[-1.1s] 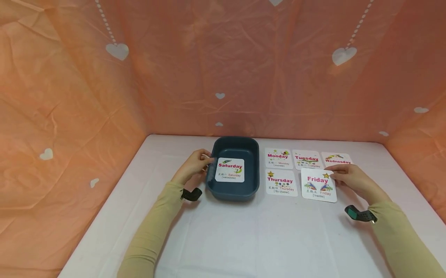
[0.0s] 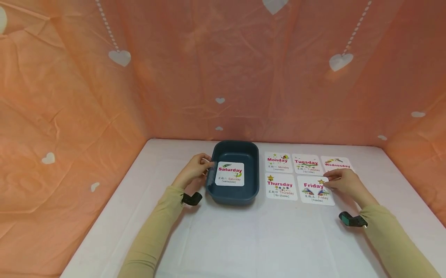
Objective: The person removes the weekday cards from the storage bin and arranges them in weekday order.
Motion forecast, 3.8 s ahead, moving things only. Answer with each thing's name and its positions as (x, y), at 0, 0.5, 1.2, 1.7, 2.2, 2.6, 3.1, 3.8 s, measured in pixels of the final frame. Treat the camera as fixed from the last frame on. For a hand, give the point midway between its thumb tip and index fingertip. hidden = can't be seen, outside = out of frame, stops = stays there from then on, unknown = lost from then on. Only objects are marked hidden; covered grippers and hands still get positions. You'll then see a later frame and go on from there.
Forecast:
right hand: (322, 182) (322, 181) (323, 182) (323, 182) (322, 183) (322, 175) (308, 157) (286, 149)

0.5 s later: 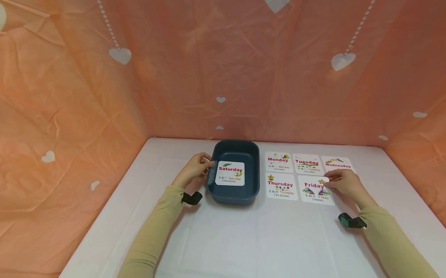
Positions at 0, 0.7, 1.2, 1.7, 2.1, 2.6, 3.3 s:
right hand: (322, 181) (324, 182) (323, 182) (323, 183) (322, 176) (309, 157) (287, 149)

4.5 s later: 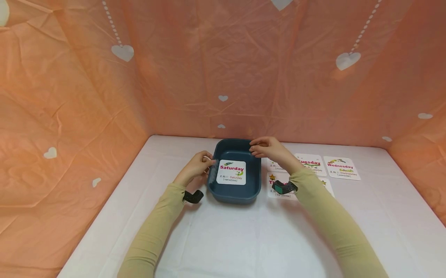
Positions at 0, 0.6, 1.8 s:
right hand: (249, 146) (234, 149) (231, 154)

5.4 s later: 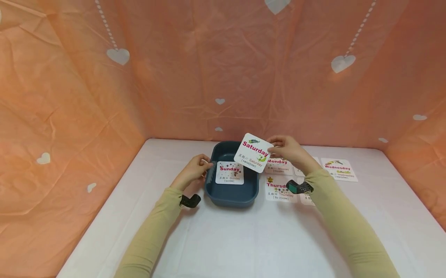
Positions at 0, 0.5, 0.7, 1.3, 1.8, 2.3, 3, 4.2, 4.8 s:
Saturday card: (254, 152) (294, 161) (312, 169) (353, 190) (353, 193) (352, 195) hidden (350, 195) (348, 194)
right hand: (264, 147) (304, 153) (322, 160) (361, 180) (359, 184) (358, 185) unknown

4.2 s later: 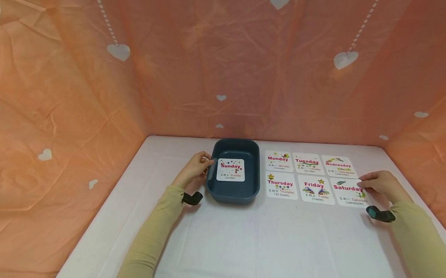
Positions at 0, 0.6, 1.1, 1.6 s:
right hand: (356, 184) (355, 183) (344, 168) (317, 155)

